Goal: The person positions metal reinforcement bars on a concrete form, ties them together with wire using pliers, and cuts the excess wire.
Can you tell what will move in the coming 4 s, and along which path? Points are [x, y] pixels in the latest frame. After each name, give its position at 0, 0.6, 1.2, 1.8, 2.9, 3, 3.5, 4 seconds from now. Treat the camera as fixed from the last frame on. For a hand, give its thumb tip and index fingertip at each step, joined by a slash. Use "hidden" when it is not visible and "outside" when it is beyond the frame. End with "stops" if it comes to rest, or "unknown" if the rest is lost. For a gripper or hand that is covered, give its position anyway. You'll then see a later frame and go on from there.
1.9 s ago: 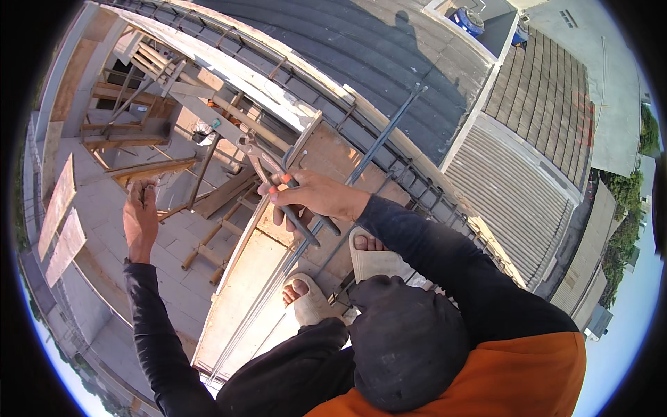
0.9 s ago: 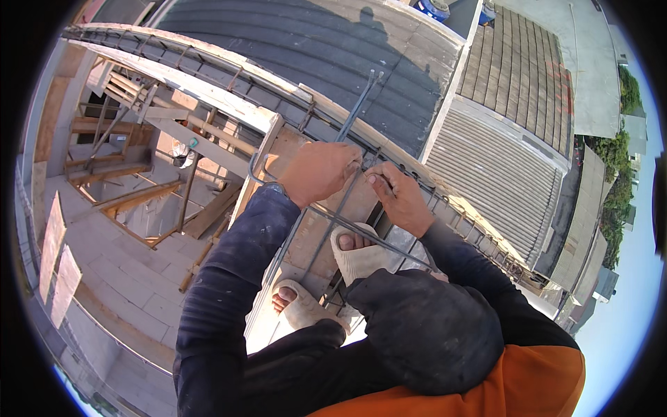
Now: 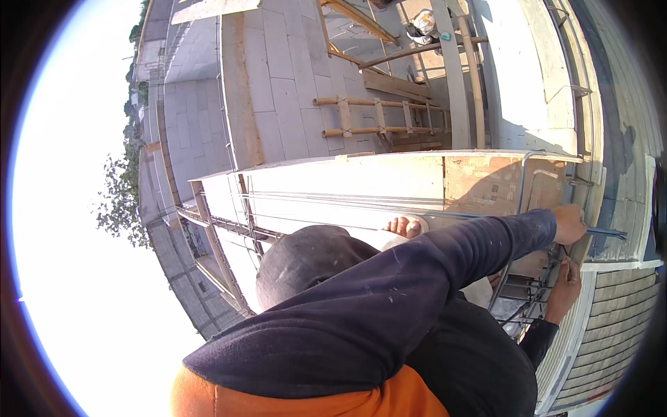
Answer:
bundle of long steel rebars: [438, 214] [438, 214] [567, 218] [569, 218] [560, 211] [564, 214] stops
thin tie wire: [566, 250] [569, 223] [568, 229] [571, 231] [576, 204] [576, 213] [571, 224] [578, 222]
left hand: [578, 224]/[573, 224] [568, 214]/[565, 205] [572, 223]/[570, 223] stops
right hand: [566, 261]/[565, 257] [574, 241]/[574, 238] [570, 237]/[568, 232] [572, 248]/[570, 244] [586, 198]/[591, 197] [600, 202]/[602, 205] [567, 234]/[563, 229] [585, 222]/[590, 221]

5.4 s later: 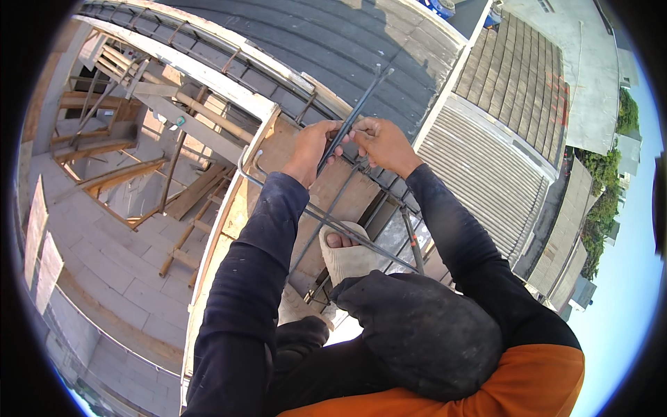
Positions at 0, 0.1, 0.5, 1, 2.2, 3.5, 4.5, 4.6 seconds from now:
bundle of long steel rebars: [333, 144] [333, 144] [339, 139] [346, 128] [346, 127] [346, 130] [339, 130] [333, 138]
thin tie wire: [350, 129] [350, 128] [348, 128] [349, 129] [352, 127] [349, 124] [347, 144] [347, 144]
left hand: [336, 119]/[348, 129] [337, 118]/[348, 131] [346, 122]/[348, 137] [346, 122]/[351, 135] [347, 123]/[350, 134] [348, 123]/[350, 132] [333, 138]/[328, 134] [331, 145]/[325, 136]
right hand: [356, 134]/[354, 137] [357, 133]/[354, 138] [352, 127]/[355, 140] [359, 138]/[357, 129] [362, 132]/[360, 136] [356, 131]/[357, 135] [345, 162]/[353, 154] [342, 174]/[349, 164]

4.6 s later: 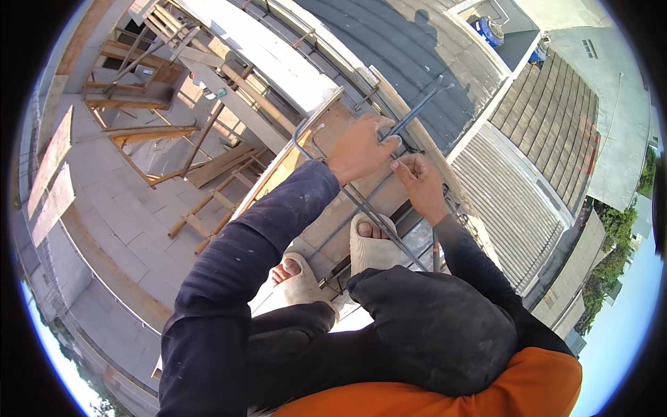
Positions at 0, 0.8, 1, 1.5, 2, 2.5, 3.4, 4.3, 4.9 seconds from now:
bundle of long steel rebars: [394, 130] [296, 206] [274, 197] [238, 179] [219, 191] [241, 200] [213, 314] [224, 246] [243, 192]
pair of hooked steel rebars: [365, 207] [414, 167] [429, 163] [413, 168] [375, 191] stops
left hand: [392, 136]/[386, 128] [290, 218]/[285, 226] [268, 208]/[264, 217] [234, 187]/[229, 202] [216, 197]/[216, 215] [241, 201]/[239, 211] [220, 315]/[212, 314] [230, 335]/[202, 295] [270, 292]/[227, 240]
right hand: [393, 167]/[398, 161] [418, 177]/[424, 191] [432, 172]/[437, 187] [410, 175]/[418, 186] [404, 194]/[410, 188] [446, 215]/[458, 204] [366, 123]/[351, 126] [614, 98]/[607, 92] [609, 100]/[604, 98]

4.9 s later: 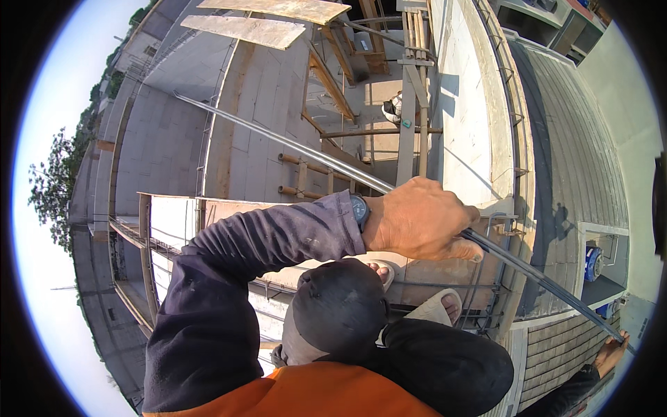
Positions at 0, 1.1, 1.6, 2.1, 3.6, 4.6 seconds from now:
bundle of long steel rebars: [417, 205] [241, 180] [269, 224] [202, 147] [185, 123] [273, 122]
left hand: [472, 260]/[454, 221] [213, 249]/[204, 268] [253, 245]/[242, 255] [261, 152]/[251, 150] [79, 116]/[104, 104] [187, 100]/[225, 74]
right hand: [629, 330]/[627, 327] [471, 26]/[463, 14] [492, 125]/[488, 125] [159, 141]/[177, 100] [206, 137]/[245, 156] [313, 156]/[324, 155]

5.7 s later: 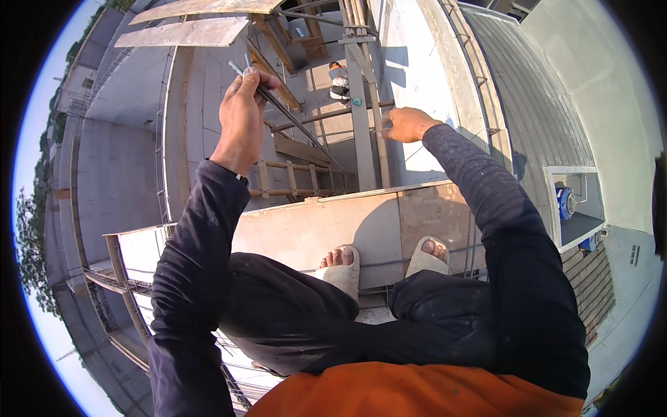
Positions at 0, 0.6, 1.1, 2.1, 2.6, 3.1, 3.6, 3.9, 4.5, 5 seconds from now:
bundle of long steel rebars: [292, 118] [318, 147] [308, 181] [312, 181] stops
left hand: [252, 70]/[266, 77] [300, 123]/[306, 132] [299, 181]/[302, 190] [302, 179]/[307, 190] [305, 181]/[309, 190] [309, 185]/[309, 193] [305, 184]/[303, 191] [302, 183]/[301, 190] [303, 183]/[307, 189] [307, 187]/[309, 190]
right hand: [382, 136]/[390, 122] [411, 245]/[415, 235] [422, 266]/[428, 259] [419, 257]/[428, 256] [422, 252]/[430, 254] stops

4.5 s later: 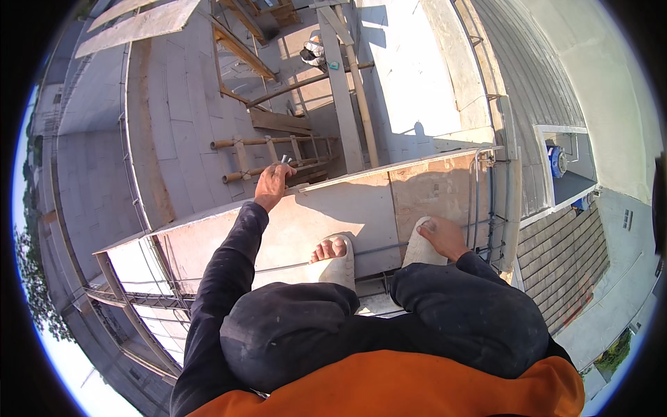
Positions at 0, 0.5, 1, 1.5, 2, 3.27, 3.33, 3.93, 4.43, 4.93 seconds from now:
bundle of long steel rebars: [292, 166] [296, 164] [295, 163] [294, 162] [294, 161] [291, 160] [294, 158] [294, 156] [282, 153] [281, 155]

